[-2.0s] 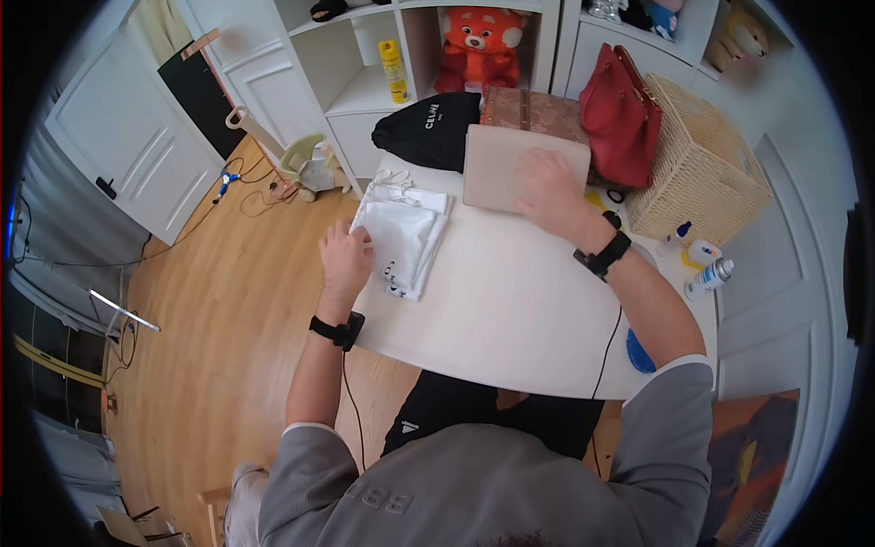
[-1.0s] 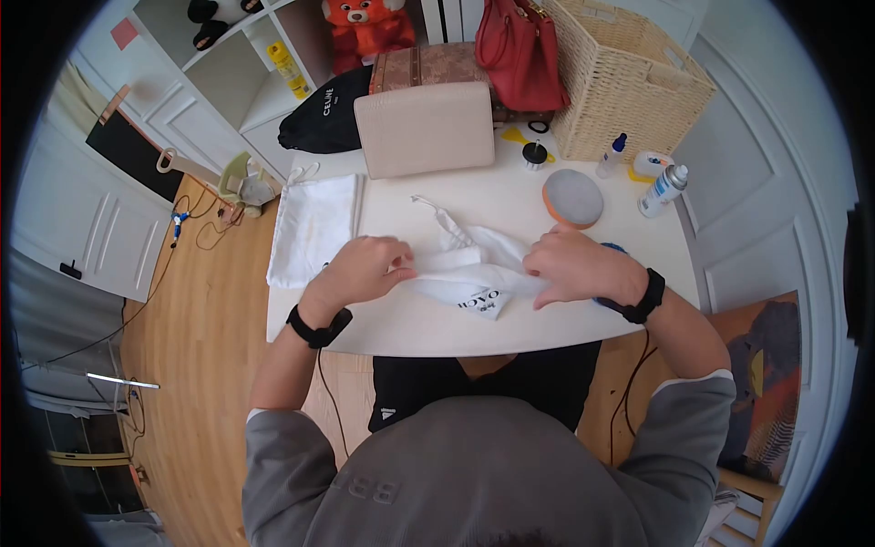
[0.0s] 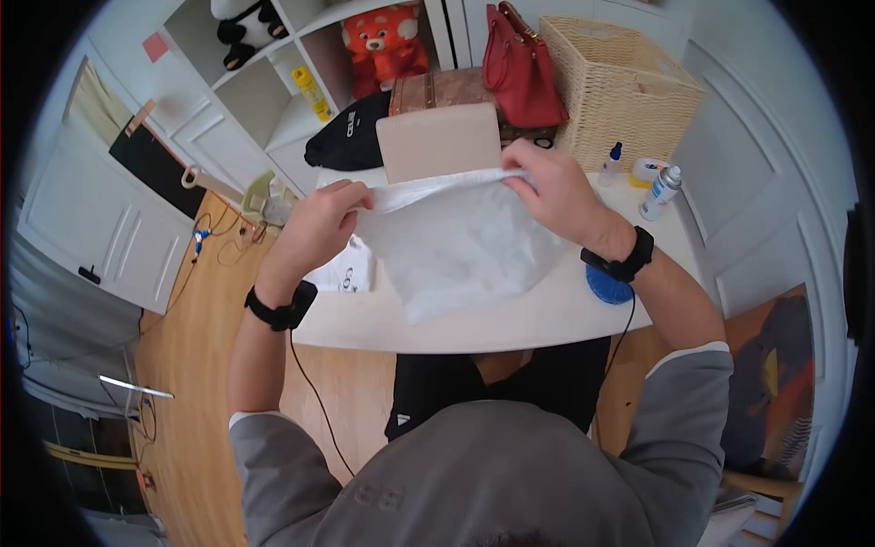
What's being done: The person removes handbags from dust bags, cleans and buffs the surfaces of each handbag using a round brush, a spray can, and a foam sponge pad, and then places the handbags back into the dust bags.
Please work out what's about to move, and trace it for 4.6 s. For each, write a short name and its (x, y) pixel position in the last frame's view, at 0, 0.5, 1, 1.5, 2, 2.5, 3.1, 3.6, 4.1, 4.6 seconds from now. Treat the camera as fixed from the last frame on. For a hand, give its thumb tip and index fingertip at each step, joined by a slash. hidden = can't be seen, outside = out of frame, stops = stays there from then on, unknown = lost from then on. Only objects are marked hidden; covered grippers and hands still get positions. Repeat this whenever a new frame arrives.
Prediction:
white drawstring dust bag: (451, 239) (441, 228) (460, 239) (452, 216) (442, 184) (454, 208) (452, 230) (458, 246) (459, 244) (461, 252)
left hand: (349, 213)/(365, 206) (342, 189)/(358, 186) (385, 220)/(367, 220) (359, 211)/(378, 194) (363, 172)/(360, 149) (372, 226)/(386, 204) (388, 241)/(368, 220) (403, 260)/(403, 240) (432, 256)/(432, 242) (428, 258)/(427, 231)
right hand: (510, 177)/(509, 162) (506, 223)/(511, 215) (525, 216)/(534, 218) (547, 208)/(540, 200) (506, 160)/(507, 137) (518, 202)/(526, 190) (538, 231)/(516, 207) (509, 219)/(500, 211) (480, 263)/(481, 253) (508, 251)/(502, 241)

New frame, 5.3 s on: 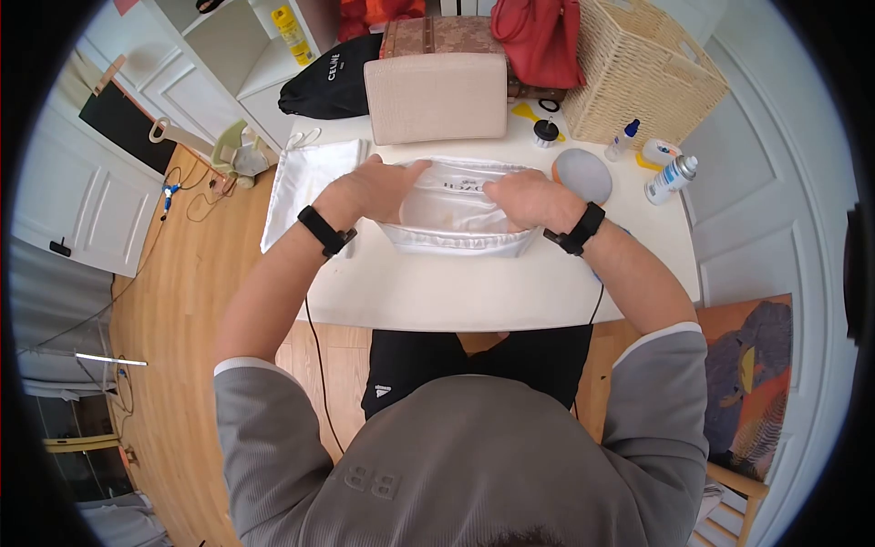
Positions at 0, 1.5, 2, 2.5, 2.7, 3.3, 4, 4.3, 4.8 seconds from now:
white drawstring dust bag: (455, 208) (466, 235) (454, 225) (454, 207) (461, 212) (474, 232) (462, 210) (466, 192) (468, 208)
beige clutch bag: (436, 97) (435, 131) (462, 171) (458, 170) (456, 171) (492, 181) (465, 176) (454, 152) (456, 174)
left hand: (401, 219)/(418, 173) (385, 208)/(394, 187) (373, 199)/(377, 141) (392, 158)/(398, 98) (403, 155)/(421, 101) (442, 209)/(453, 156) (359, 166)/(361, 151) (333, 93)/(331, 89) (323, 121)/(340, 126)
right hand: (512, 224)/(503, 200) (469, 159)/(485, 112) (488, 192)/(498, 151) (473, 196)/(480, 154) (473, 194)/(473, 153) (557, 196)/(554, 194) (564, 136)/(574, 138) (589, 95)/(580, 103) (590, 129)/(586, 131)

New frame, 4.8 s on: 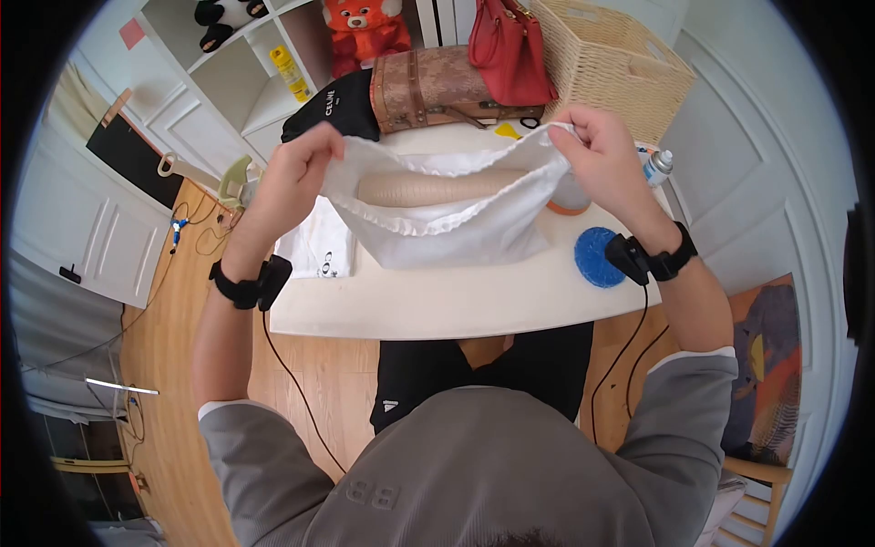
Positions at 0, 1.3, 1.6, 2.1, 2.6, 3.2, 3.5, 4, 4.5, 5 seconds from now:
white drawstring dust bag: (448, 216) (414, 203) (420, 212) (441, 197) (439, 206) (440, 209) (444, 216) (448, 216) (447, 208) (445, 222)
beige clutch bag: (437, 189) (421, 198) (431, 192) hidden hidden hidden hidden hidden hidden hidden
left hand: (322, 150)/(336, 154) (309, 174)/(334, 115) (303, 168)/(334, 141) (289, 164)/(308, 159) (285, 164)/(294, 167) (267, 176)/(265, 171) (229, 225)/(227, 235) (224, 218)/(221, 239) (402, 131)/(401, 140) (437, 230)/(435, 189)
right hand: (550, 135)/(548, 137) (453, 226)/(450, 182) (460, 215)/(462, 180) (564, 179)/(568, 158) (561, 187)/(567, 175) (621, 141)/(611, 140) (677, 166)/(677, 166) (683, 191)/(686, 200) (487, 111)/(486, 113) (461, 228)/(458, 183)

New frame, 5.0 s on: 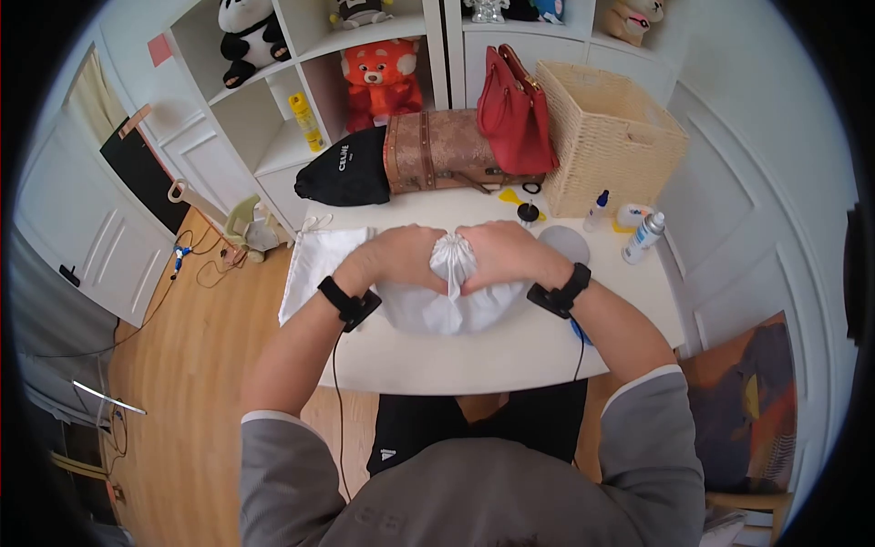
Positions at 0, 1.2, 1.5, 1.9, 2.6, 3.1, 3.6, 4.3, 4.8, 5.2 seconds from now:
white drawstring dust bag: (451, 287) (453, 282) (460, 280) (463, 275) (357, 111) (406, 105) (457, 121) (437, 124) stops
left hand: (444, 295)/(442, 256) (436, 254)/(440, 227) (458, 266)/(463, 233) (448, 243)/(452, 232) (354, 63)/(340, 56) (410, 58)/(401, 53) (488, 102)/(468, 91) (456, 219)/(462, 210) (439, 290)/(437, 289) (441, 294)/(435, 296)
right hand: (466, 294)/(465, 251) (465, 272)/(464, 231) (469, 266)/(465, 204) (520, 240)/(523, 194) (512, 240)/(517, 241) (513, 253)/(513, 251) (510, 261)/(509, 261) (508, 257)/(511, 260) (480, 268)/(487, 270) (476, 287)/(486, 287)

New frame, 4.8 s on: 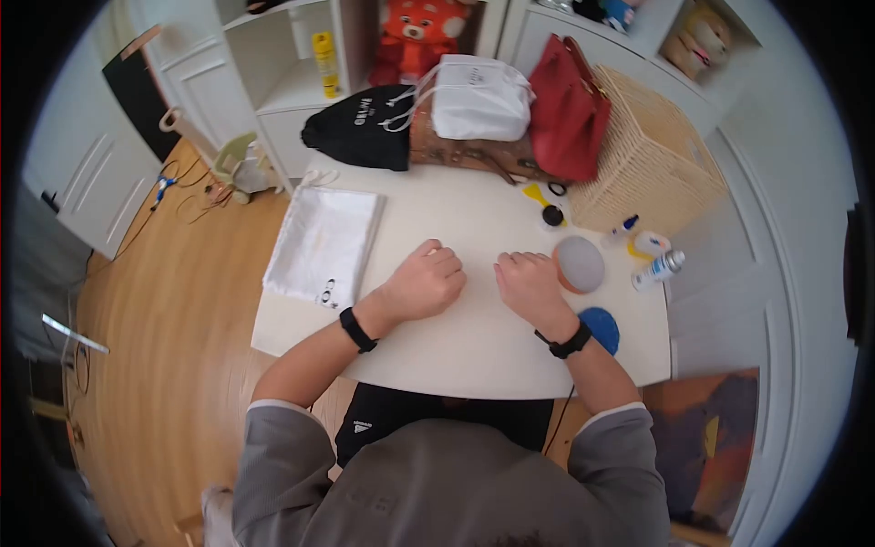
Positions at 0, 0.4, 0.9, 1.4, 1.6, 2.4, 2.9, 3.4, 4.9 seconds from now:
folded white dust bag: (323, 246) (323, 246) (323, 246) (323, 246) (323, 246) (364, 241) (353, 251) (336, 239) (322, 226)
red leather handbag: (569, 114) (569, 114) (569, 114) (569, 114) (569, 114) (569, 114) (569, 114) (569, 114) (584, 96)
left hand: (453, 284)/(452, 284) (452, 287)/(445, 288) (466, 281)/(456, 281) (466, 278)/(456, 279) (464, 273)/(456, 275) (391, 251)/(387, 228) (320, 232)/(313, 214) (357, 242)/(351, 201) (394, 246)/(377, 167)
right hand: (500, 268)/(508, 272) (490, 285)/(499, 287) (488, 294)/(495, 292) stops

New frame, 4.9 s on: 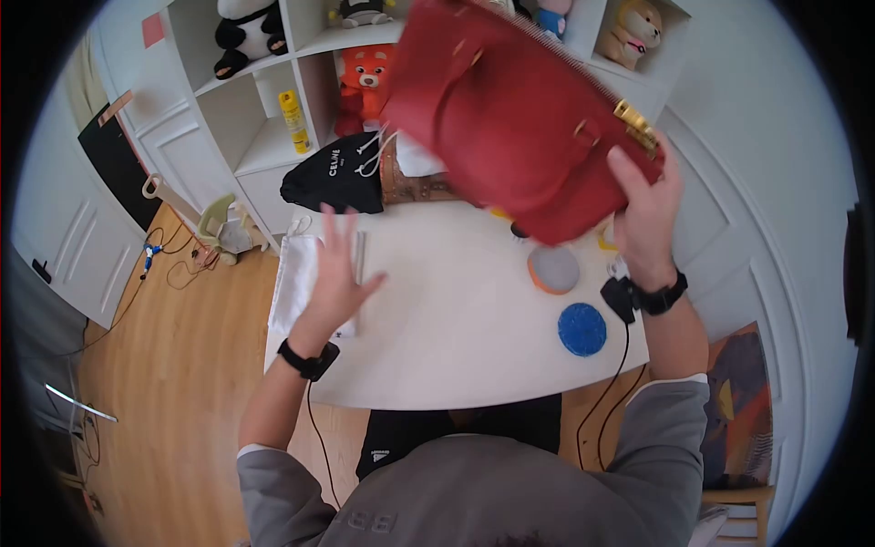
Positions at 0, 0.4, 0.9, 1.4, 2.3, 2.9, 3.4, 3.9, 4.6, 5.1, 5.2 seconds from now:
red leather handbag: (520, 116) (448, 304) (463, 296) (462, 300) (452, 278) (449, 277) (455, 267) (446, 275) stops
white and blue spray can: (630, 255) (630, 255) (630, 255) (629, 254) (493, 303) (569, 291) (462, 302) (512, 332) (628, 256) (638, 255) (638, 255)
left hand: (381, 280)/(355, 212) (374, 331)/(374, 256) (419, 317)/(431, 245) (413, 262)/(422, 243) (437, 233)/(411, 233) (435, 220)/(410, 227) (426, 214)/(413, 217) stops
right hand: (612, 150)/(624, 118) (513, 291)/(506, 254) (533, 278)/(528, 244) (625, 251)/(646, 230) (480, 315)/(464, 296) (565, 295)/(555, 276) (448, 320)/(442, 293) (500, 354)/(489, 325) (625, 249)/(644, 233) (594, 252)/(614, 232) (564, 262)/(573, 242)

